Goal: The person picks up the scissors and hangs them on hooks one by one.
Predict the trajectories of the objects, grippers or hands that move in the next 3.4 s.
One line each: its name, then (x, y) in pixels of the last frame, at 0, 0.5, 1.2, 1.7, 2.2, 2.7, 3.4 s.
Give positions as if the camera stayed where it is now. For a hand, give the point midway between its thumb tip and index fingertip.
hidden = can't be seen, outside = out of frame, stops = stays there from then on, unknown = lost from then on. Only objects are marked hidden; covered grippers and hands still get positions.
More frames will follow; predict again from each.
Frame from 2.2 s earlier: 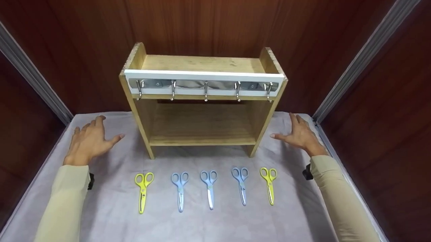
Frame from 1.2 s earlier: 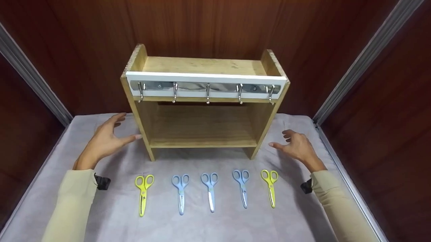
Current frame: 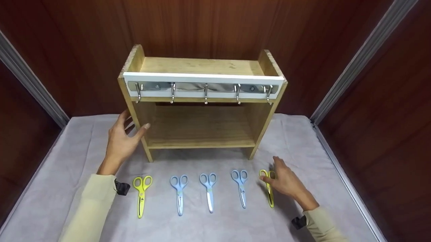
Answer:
yellow scissors: (269, 186) (269, 186) (269, 185) (269, 185) (270, 185) (272, 179) (271, 168)
right hand: (271, 165) (269, 175) (269, 178) (273, 179) (275, 177) (277, 176) (270, 163)

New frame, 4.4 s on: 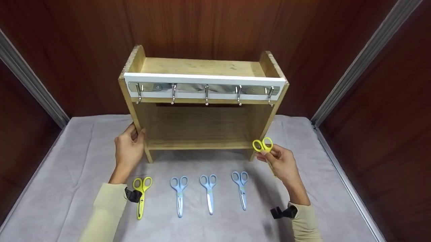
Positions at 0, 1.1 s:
yellow scissors: (267, 155) (273, 134)
right hand: (264, 147) (270, 126)

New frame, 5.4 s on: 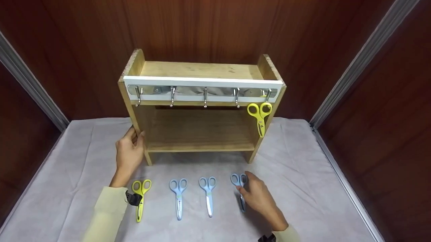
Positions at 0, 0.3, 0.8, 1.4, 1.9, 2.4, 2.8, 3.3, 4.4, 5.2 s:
light blue scissors: (240, 189) (240, 189) (240, 189) (241, 188) (247, 181) (247, 173) (243, 168) (239, 161) (236, 145) (235, 125)
right hand: (244, 177) (242, 181) (246, 180) (245, 183) (249, 180) (246, 171) (240, 166) (235, 155) (232, 140) (231, 123)

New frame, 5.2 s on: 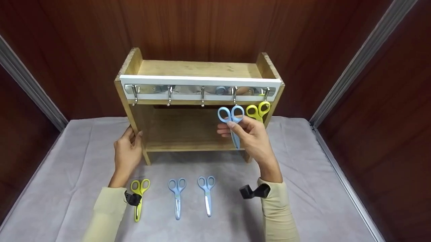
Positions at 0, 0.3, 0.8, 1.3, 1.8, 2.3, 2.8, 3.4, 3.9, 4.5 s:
left hand: (144, 126) (145, 127) (145, 127) (144, 127) (144, 127) (144, 128) (143, 126) (147, 145) (176, 158) (203, 181)
right hand: (229, 122) (228, 118) (227, 116) (227, 118) (230, 125) (242, 129) (267, 126) (273, 128) (266, 131) (260, 131)

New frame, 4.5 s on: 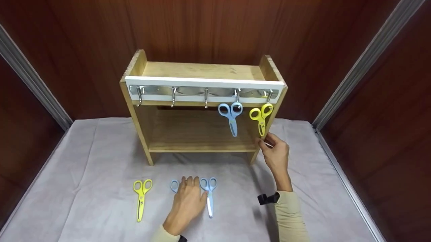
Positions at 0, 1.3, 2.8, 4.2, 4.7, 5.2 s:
light blue scissors: (209, 194) (209, 191) (205, 164) (201, 126) (200, 123) (201, 122)
left hand: (205, 182) (208, 180) (213, 159) (212, 122) (212, 118) (211, 118)

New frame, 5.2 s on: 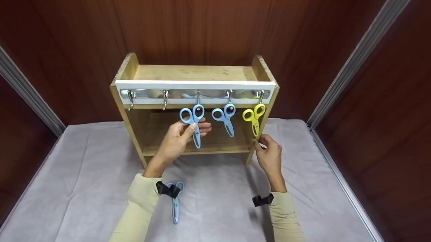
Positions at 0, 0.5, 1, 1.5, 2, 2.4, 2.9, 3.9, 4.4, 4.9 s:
light blue scissors: (175, 199) (175, 199) (175, 199) (175, 199) (175, 199) (175, 199) (176, 197) (175, 195) (178, 182) (176, 163)
left hand: (205, 120) (202, 126) (195, 141) (189, 166) (181, 183) (178, 186) (176, 188) (173, 186) (183, 181) (183, 155)

